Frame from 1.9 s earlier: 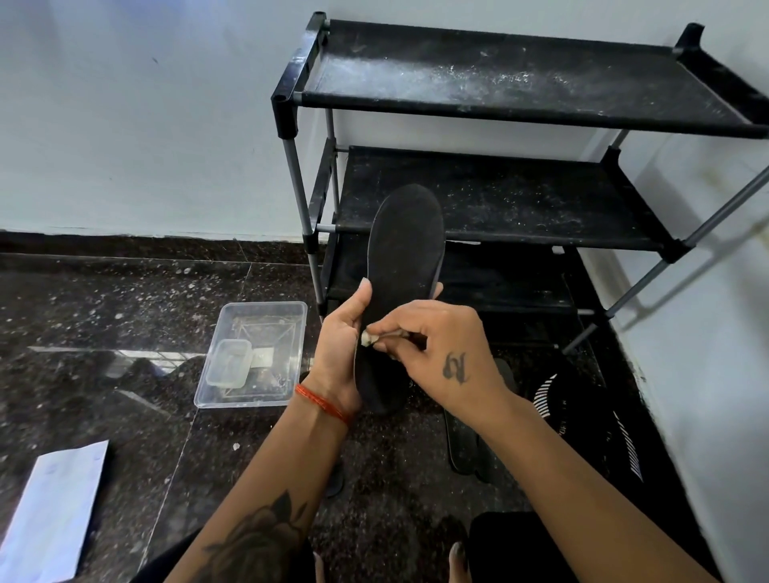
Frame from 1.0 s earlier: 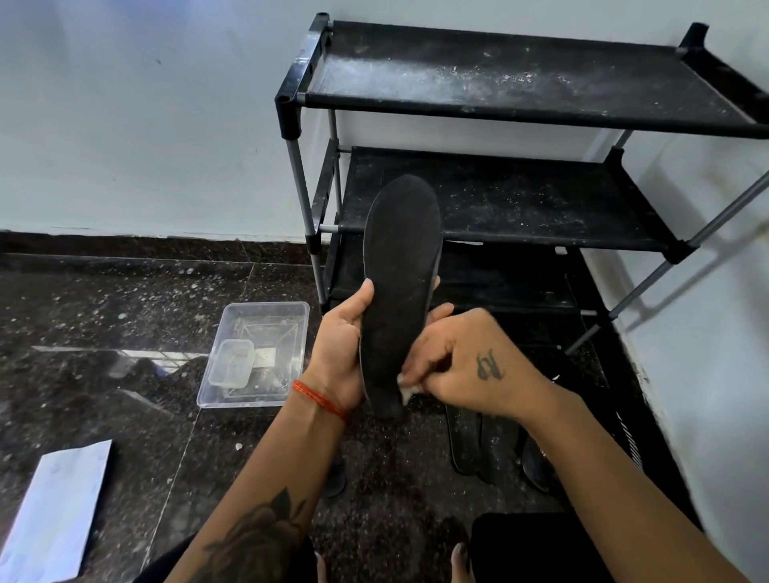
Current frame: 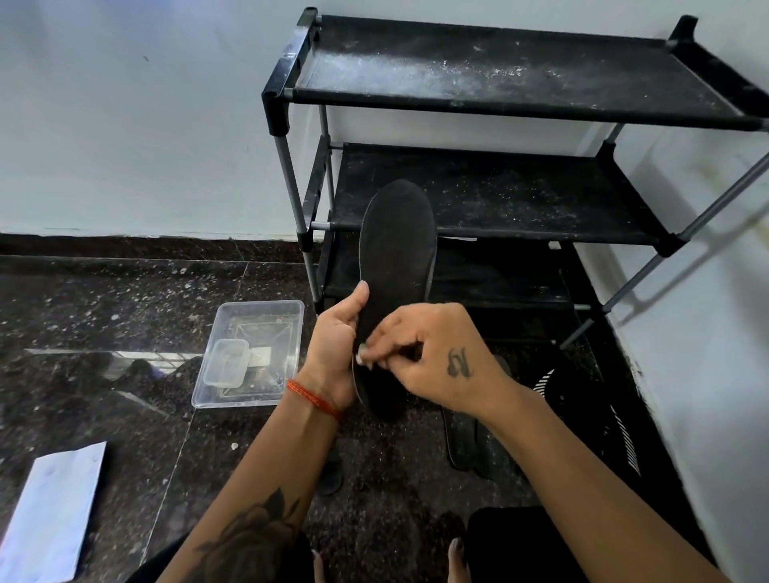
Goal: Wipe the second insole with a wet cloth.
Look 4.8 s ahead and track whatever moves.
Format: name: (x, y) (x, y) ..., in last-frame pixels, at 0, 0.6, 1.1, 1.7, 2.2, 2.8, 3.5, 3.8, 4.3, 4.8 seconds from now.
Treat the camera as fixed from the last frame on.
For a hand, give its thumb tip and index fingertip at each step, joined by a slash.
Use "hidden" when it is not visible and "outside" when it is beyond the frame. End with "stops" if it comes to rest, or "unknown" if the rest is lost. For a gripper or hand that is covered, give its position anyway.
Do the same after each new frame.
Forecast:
black insole: (392, 297) (392, 300) (396, 302) (385, 322) (390, 348) stops
small crumpled off-white cloth: (363, 357) (361, 357) (415, 324) (418, 296) (416, 315) (424, 293) (411, 312) (410, 370) (385, 356) (396, 340)
left hand: (372, 284)/(418, 299) (372, 287)/(413, 298) (374, 287)/(420, 293) (366, 276)/(417, 283) (355, 266)/(430, 296) (341, 270)/(423, 297) (352, 274)/(426, 299) (343, 276)/(417, 300) (358, 281)/(412, 299) (358, 280)/(412, 298)
right hand: (384, 358)/(360, 355) (381, 354)/(359, 353) (419, 325)/(410, 313) (422, 291)/(415, 280) (441, 315)/(414, 304) (452, 301)/(427, 293) (435, 320)/(404, 303) (421, 366)/(397, 361) (398, 356)/(383, 351) (405, 342)/(387, 337)

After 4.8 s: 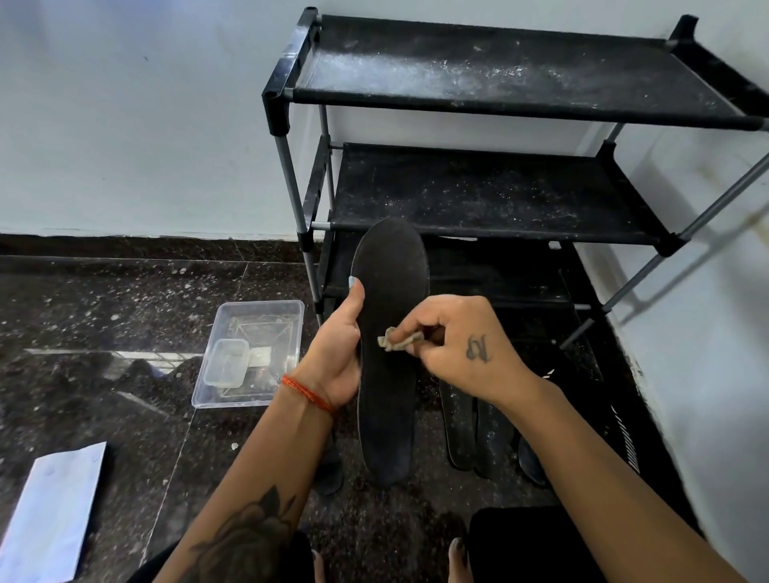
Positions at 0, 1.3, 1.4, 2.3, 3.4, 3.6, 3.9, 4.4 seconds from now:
black insole: (388, 351) (395, 361) (393, 368) (402, 385) (400, 390) (403, 395) stops
small crumpled off-white cloth: (396, 340) (426, 291) (414, 305) (434, 270) (385, 324) (396, 262) (426, 263) (429, 260)
left hand: (358, 279)/(413, 298) (351, 269)/(423, 286) (355, 273)/(423, 287) (378, 284)/(434, 289) (365, 275)/(437, 297) (385, 280)/(444, 302) stops
right hand: (406, 342)/(387, 337) (441, 293)/(424, 282) (428, 307)/(409, 300) (446, 277)/(430, 261) (405, 317)/(384, 309) (422, 275)/(399, 261) (438, 265)/(421, 255) (441, 261)/(426, 249)

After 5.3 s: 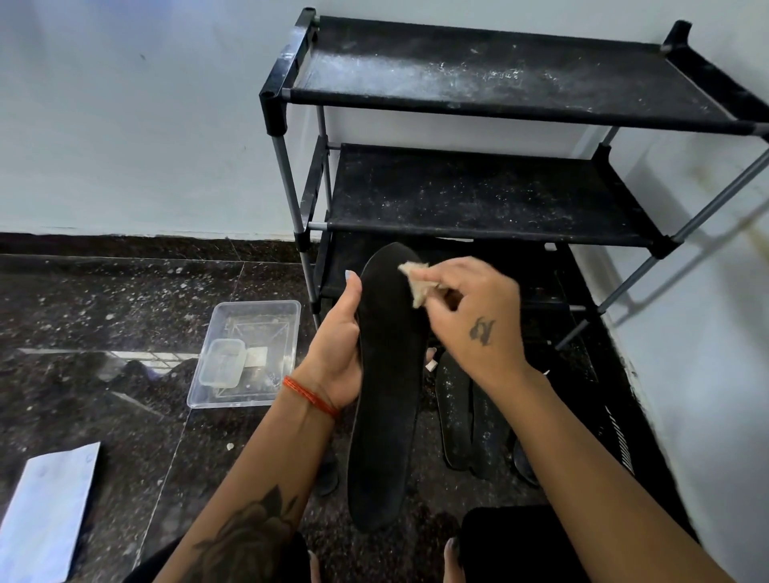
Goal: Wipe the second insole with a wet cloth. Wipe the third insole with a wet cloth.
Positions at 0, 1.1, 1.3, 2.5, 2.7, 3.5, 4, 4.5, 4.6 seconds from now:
black insole: (388, 383) (393, 391) (397, 392) (401, 394) (407, 394) (393, 435) (363, 393) (353, 394) (355, 393)
small crumpled off-white cloth: (417, 282) (400, 307) (437, 295) (398, 309) (419, 300) (394, 350) (368, 380) (359, 391) (360, 390)
left hand: (356, 271)/(424, 288) (354, 275)/(416, 290) (357, 277)/(417, 292) (354, 281)/(413, 296) (354, 283)/(410, 296) (364, 368)/(372, 356) (347, 400)/(343, 400) (338, 399)/(331, 398) (339, 398)/(329, 397)
right hand: (431, 287)/(414, 267) (410, 311)/(391, 303) (446, 297)/(430, 288) (417, 310)/(396, 312) (431, 306)/(413, 303) (398, 355)/(394, 344) (369, 383)/(368, 377) (357, 389)/(359, 386) (358, 387)/(360, 385)

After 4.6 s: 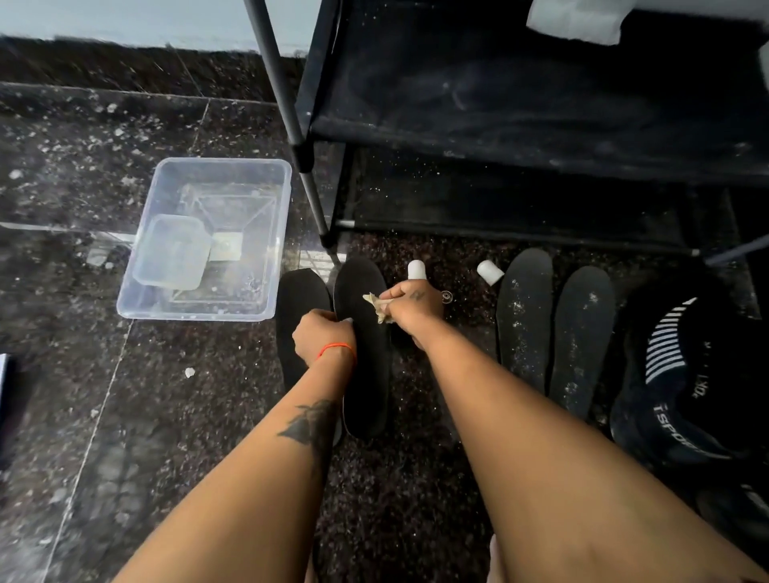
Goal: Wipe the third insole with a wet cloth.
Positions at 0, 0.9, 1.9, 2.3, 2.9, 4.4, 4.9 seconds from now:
black insole: (368, 346) (393, 312) stops
small crumpled off-white cloth: (379, 307) (523, 332) outside hidden hidden outside outside
dusty dark grey insole: (524, 325) (517, 338) outside outside outside outside outside
left hand: (347, 316)/(332, 313) (500, 333)/(496, 325) outside outside unknown
right hand: (376, 302)/(379, 299) (523, 323)/(522, 329) outside unknown

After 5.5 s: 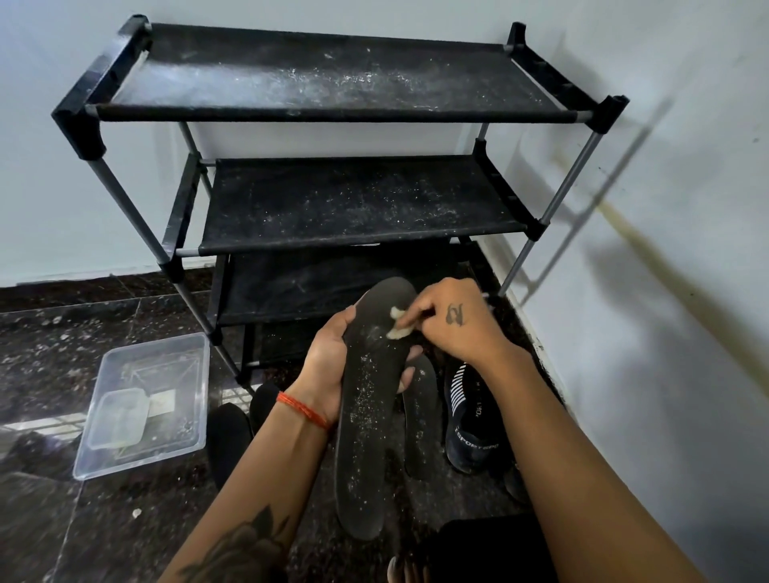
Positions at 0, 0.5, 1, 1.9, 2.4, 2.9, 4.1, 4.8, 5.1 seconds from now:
small crumpled off-white cloth: (399, 325) (386, 313) (388, 292) (430, 277) (404, 303) (433, 280) (409, 276) (424, 289) (413, 270)
left hand: (359, 307)/(401, 317) (359, 306)/(401, 315) (368, 306)/(407, 319) (360, 301)/(397, 308) (355, 300)/(399, 313) (360, 302)/(392, 302) (363, 299)/(394, 299) (361, 299)/(387, 286) (361, 298)/(389, 288)
right hand: (424, 319)/(394, 317) (401, 319)/(382, 311) (394, 301)/(382, 287) (433, 278)/(421, 261) (421, 303)/(403, 298) (444, 283)/(432, 266) (415, 277)/(410, 268) (435, 287)/(423, 279) (419, 270)/(410, 258)

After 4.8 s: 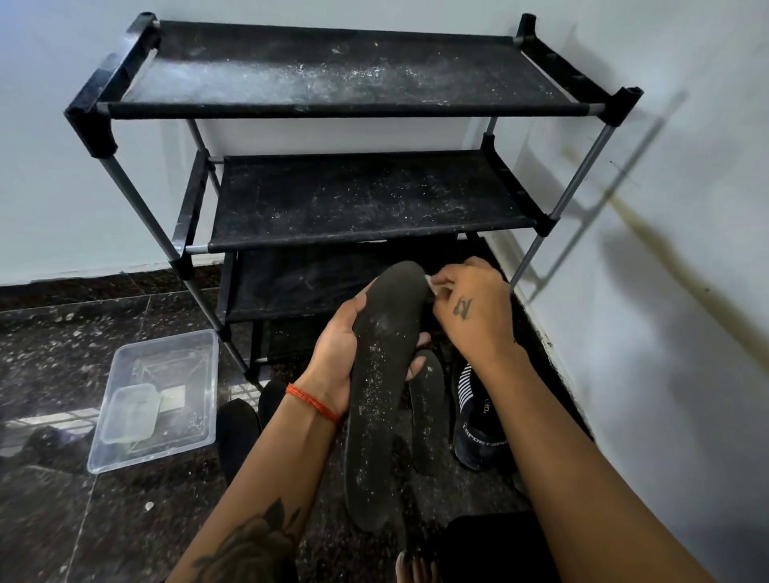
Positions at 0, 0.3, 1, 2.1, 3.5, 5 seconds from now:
small crumpled off-white cloth: (433, 285) (422, 267) (440, 287) (434, 295) (425, 266) (373, 294)
left hand: (370, 296)/(396, 282) (370, 295)/(397, 285) (372, 296)/(397, 281) (372, 296)/(395, 285) (357, 292)/(399, 306) (338, 291)/(396, 309)
right hand: (444, 283)/(432, 275) (428, 266)/(419, 254) (448, 287)/(440, 279) (440, 295)/(438, 292) (432, 269)/(419, 252) (380, 306)/(364, 284)

